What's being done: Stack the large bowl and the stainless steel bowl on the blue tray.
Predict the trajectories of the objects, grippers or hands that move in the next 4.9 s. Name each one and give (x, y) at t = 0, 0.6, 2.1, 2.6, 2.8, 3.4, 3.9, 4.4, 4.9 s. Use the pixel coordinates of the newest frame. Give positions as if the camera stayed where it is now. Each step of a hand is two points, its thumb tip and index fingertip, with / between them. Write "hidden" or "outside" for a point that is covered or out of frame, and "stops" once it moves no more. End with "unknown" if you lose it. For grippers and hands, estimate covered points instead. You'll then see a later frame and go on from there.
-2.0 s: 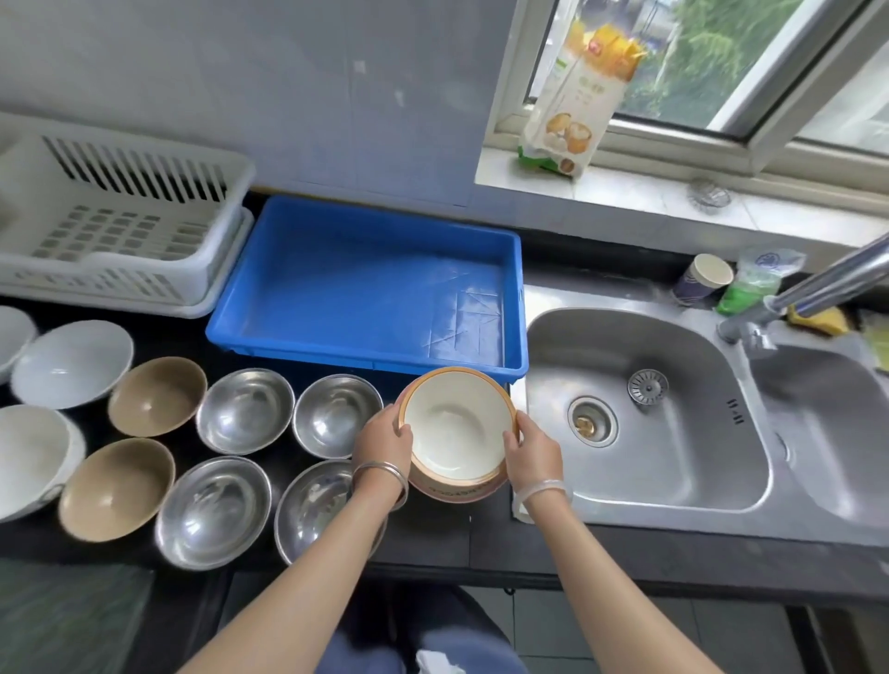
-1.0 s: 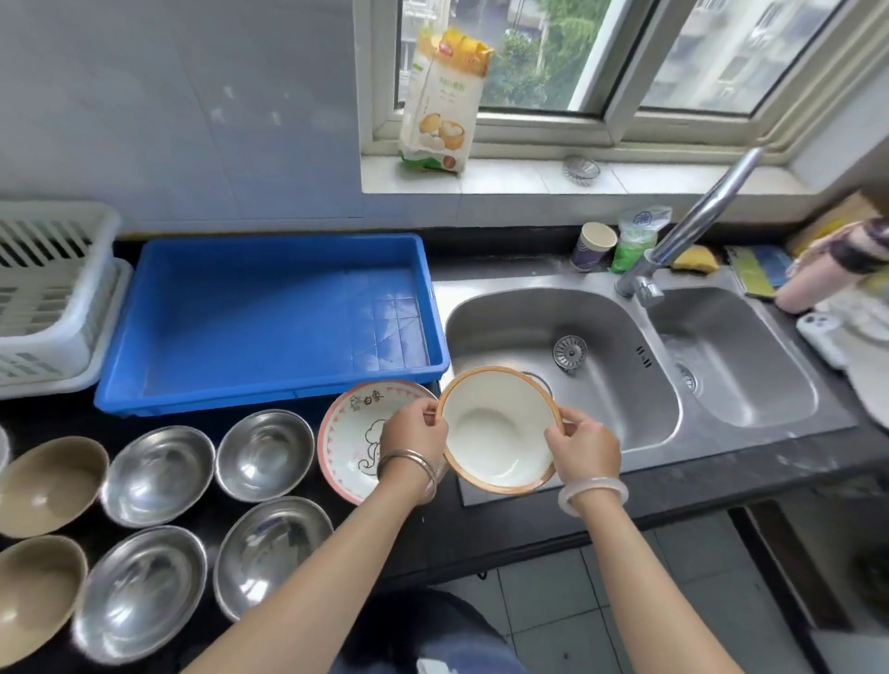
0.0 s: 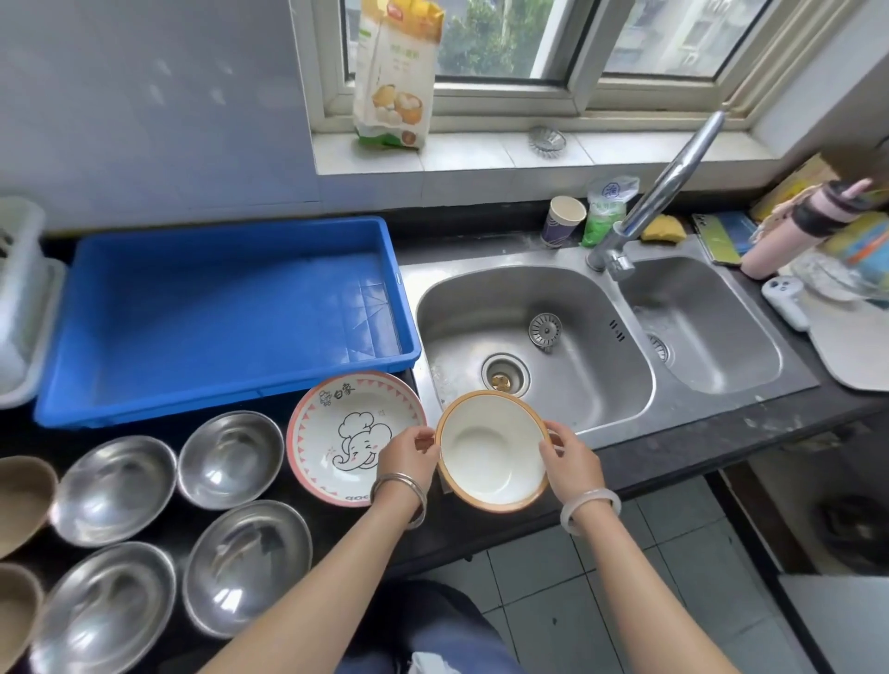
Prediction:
orange-rimmed ceramic bowl: (493, 450) (478, 434) stops
pink-rimmed elephant bowl: (354, 438) (360, 439) (226, 315) (207, 324) (208, 325) (186, 304) (180, 298) (150, 289) (150, 289)
left hand: (437, 443)/(433, 430) (318, 465)/(307, 438) (136, 327)/(141, 304) (116, 325)/(127, 310) (125, 331)/(129, 322) (115, 326)/(131, 328) (104, 318)/(122, 320) (144, 338)/(144, 337) (421, 420)/(415, 407)
right hand: (543, 441)/(541, 424) (408, 392)/(407, 393) (281, 297)/(281, 289) (253, 307)/(253, 302) (244, 310)/(248, 310) (216, 299)/(225, 292) (211, 292)/(220, 289) (240, 287)/(242, 294) (477, 401)/(478, 378)

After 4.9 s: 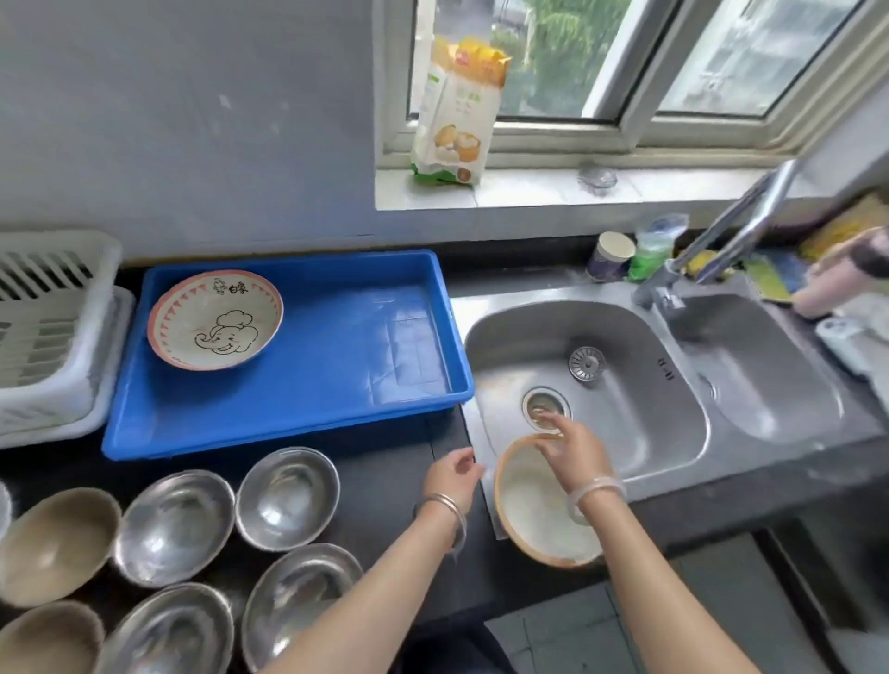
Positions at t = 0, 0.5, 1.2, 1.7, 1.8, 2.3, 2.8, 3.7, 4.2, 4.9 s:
orange-rimmed ceramic bowl: (545, 503) (561, 496) (354, 364) (220, 308) (212, 301) (201, 308) (205, 307) (214, 311) stops
small stainless steel bowl: (288, 499) (288, 499) (288, 499) (288, 499) (288, 499) (288, 499) (288, 499) (294, 495) (308, 484) (332, 517)
wide stainless steel bowl: (297, 600) (297, 600) (297, 600) (297, 600) (297, 600) (297, 600) (297, 600) (319, 609) (324, 600) (332, 569)
left hand: (483, 465)/(473, 450) (501, 485)/(501, 460) (300, 370)/(300, 372) (170, 331)/(171, 317) (159, 325)/(162, 307) (157, 326)/(174, 311) (164, 343)/(175, 323) (280, 578)/(274, 551) (271, 579)/(281, 558) (274, 527)/(281, 517)
right hand: (537, 447)/(537, 421) (592, 478)/(586, 467) (412, 342)/(409, 337) (289, 295)/(285, 302) (281, 290)/(276, 297) (266, 293)/(255, 290) (259, 300)/(266, 286) (338, 482)/(340, 471) (361, 469)/(347, 478) (380, 486)/(373, 492)

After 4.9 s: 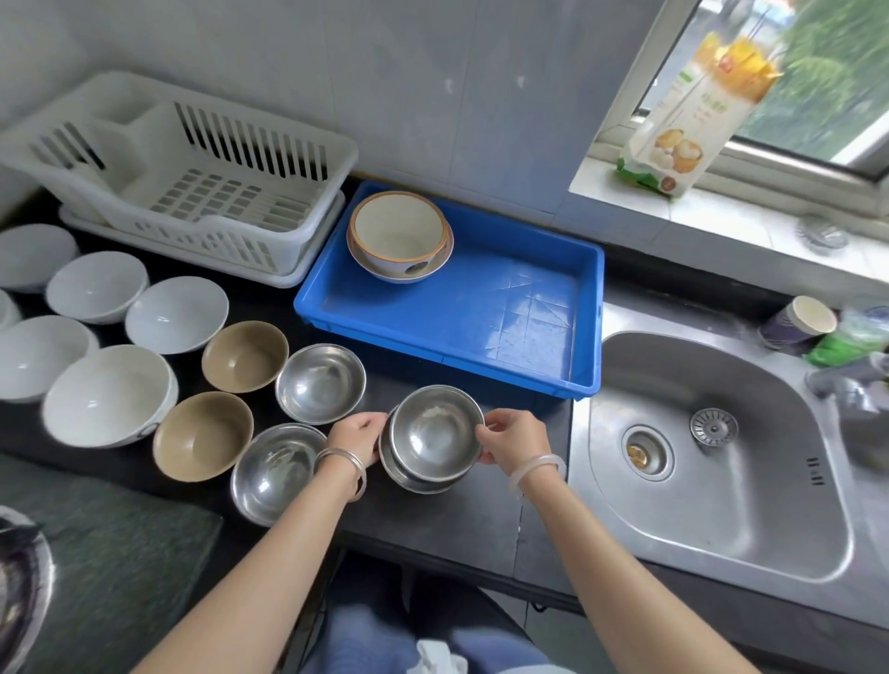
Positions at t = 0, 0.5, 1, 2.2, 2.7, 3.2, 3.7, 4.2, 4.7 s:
small stainless steel bowl: (436, 432) (433, 444) (433, 426) (493, 280) (494, 260) (492, 249) stops
wide stainless steel bowl: (414, 477) (392, 462) (431, 477) (486, 317) (486, 295) (486, 284) (493, 278) stops
left hand: (385, 419)/(391, 415) (387, 449)/(388, 424) (392, 423)/(391, 407) (464, 287)/(468, 276) (465, 274)/(465, 273) (464, 262)/(469, 264) (467, 277)/(456, 272) (343, 402)/(335, 375) (248, 504)/(232, 474)
right hand: (481, 429)/(475, 430) (472, 438)/(476, 435) (473, 420)/(472, 414) (523, 293)/(522, 294) (519, 278)/(521, 282) (515, 269)/(515, 273) (525, 271)/(515, 276) (404, 371)/(393, 373) (362, 390)/(354, 383)

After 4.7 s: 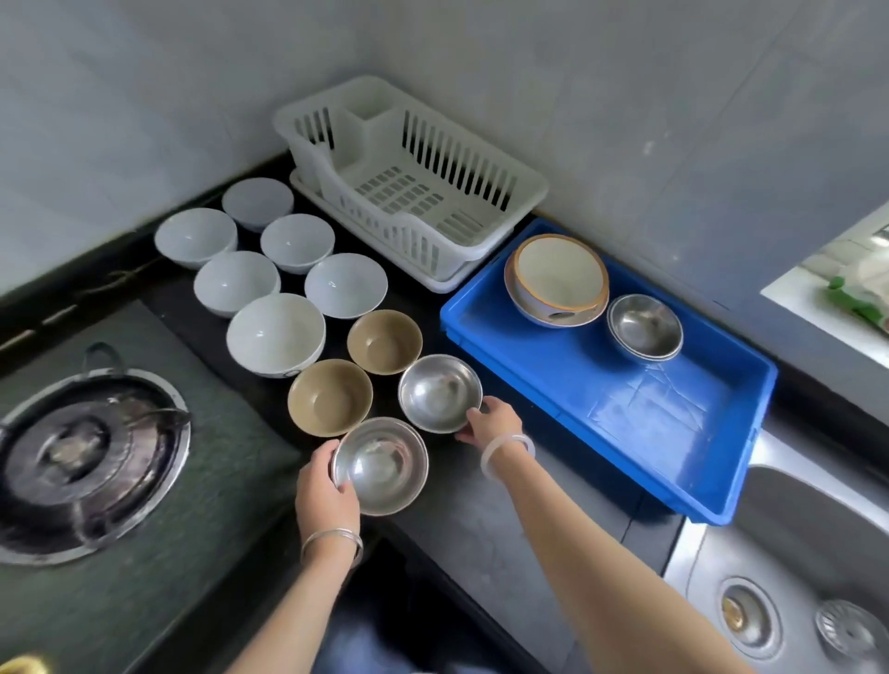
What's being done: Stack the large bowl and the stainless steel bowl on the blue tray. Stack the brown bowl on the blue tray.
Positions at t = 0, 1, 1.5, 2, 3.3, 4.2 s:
small stainless steel bowl: (440, 393) (431, 457) (462, 425) (620, 344) (654, 318) (652, 320)
wide stainless steel bowl: (381, 466) (424, 499) (451, 461) (606, 373) (650, 341) hidden
left hand: (343, 475)/(339, 442) (390, 462)/(398, 453) (421, 411)/(431, 399) (577, 323)/(584, 320) (625, 317)/(618, 293) (380, 393)/(380, 369)
right hand: (471, 413)/(466, 404) (474, 457)/(477, 458) (500, 436)/(500, 423) (658, 365)/(657, 359) (677, 341)/(676, 338) (454, 368)/(452, 363)

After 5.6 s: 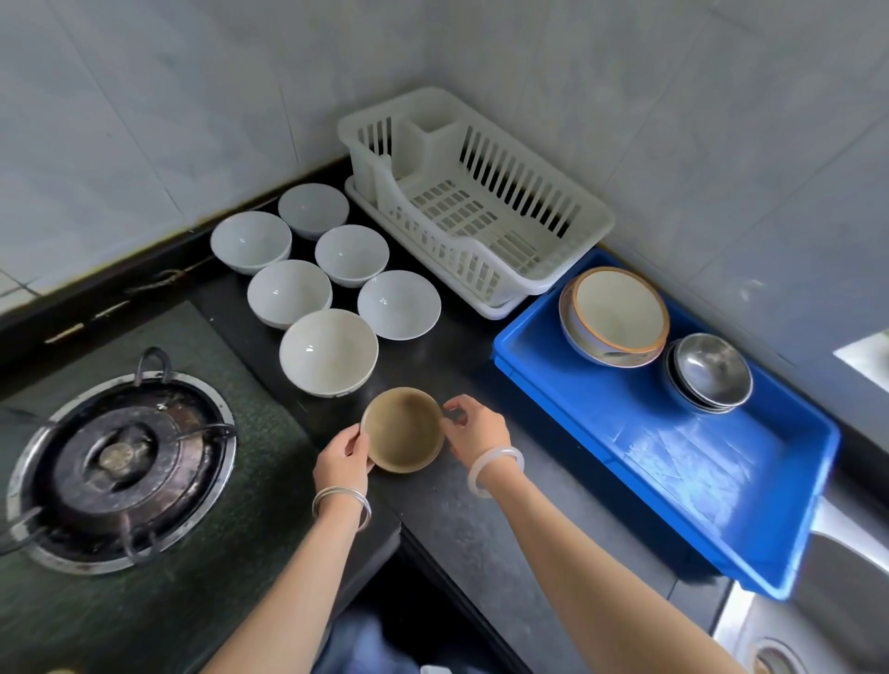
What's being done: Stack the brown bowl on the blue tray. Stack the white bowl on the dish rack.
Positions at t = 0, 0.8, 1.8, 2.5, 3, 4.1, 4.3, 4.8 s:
small brown bowl: (403, 428) (608, 381) (749, 445) (756, 426) (770, 425) stops
brown bowl: (401, 467) (583, 419) (714, 469) (727, 449) hidden hidden hidden hidden
bluish-white bowl: (399, 304) (399, 304) (399, 304) (399, 304) (399, 304) (403, 307) (413, 306) (327, 336)
large white patterned bowl: (329, 353) (329, 353) hidden hidden hidden (330, 352) (329, 353) (334, 385)
left hand: (363, 436)/(362, 425) (568, 366)/(571, 365) (722, 441)/(743, 441) (734, 425)/(752, 425) (704, 422)/(700, 420) (307, 381)/(277, 348) (301, 380)/(282, 350) (275, 359)/(290, 346)
right hand: (444, 416)/(445, 404) (649, 397)/(644, 385) (751, 484)/(748, 473) (763, 457)/(762, 446) (753, 461)/(737, 454) (430, 333)/(428, 322) (443, 330)/(439, 319) (378, 330)/(368, 333)

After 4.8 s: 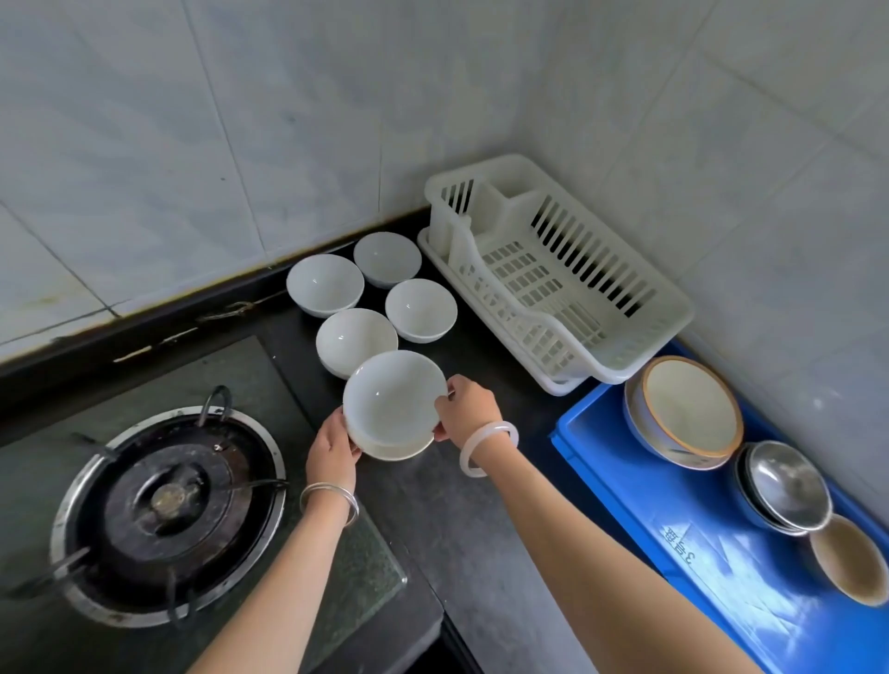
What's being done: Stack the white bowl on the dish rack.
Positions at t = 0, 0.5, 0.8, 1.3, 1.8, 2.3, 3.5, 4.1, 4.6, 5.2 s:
bluish-white bowl: (394, 399) (395, 411) (394, 412) (411, 395) (540, 249) (538, 242) stops
large white patterned bowl: (393, 450) (390, 454) (392, 455) (410, 440) (531, 287) (534, 272) (529, 266) stops
small white bowl: (421, 310) (421, 310) (421, 310) (421, 310) (421, 310) (421, 310) (421, 310) (421, 310) (423, 305) (356, 331)
white bowl: (356, 341) (356, 341) (356, 341) (356, 341) (356, 341) (356, 341) (356, 341) (356, 341) (358, 346) (361, 374)
left hand: (339, 415)/(353, 402) (349, 427)/(350, 408) (349, 423)/(347, 407) (363, 396)/(369, 384) (498, 239)/(501, 236) (508, 240)/(514, 236) (509, 222)/(520, 231) (365, 361)/(349, 329) (340, 370)/(311, 339) (318, 345)/(322, 338)
right hand: (448, 401)/(437, 402) (450, 414)/(441, 411) (433, 415)/(439, 406) (449, 402)/(447, 382) (575, 267)/(574, 255) (570, 254)/(564, 255) (571, 232)/(558, 230) (452, 322)/(451, 322) (451, 328)/(443, 320) (394, 326)/(387, 330)

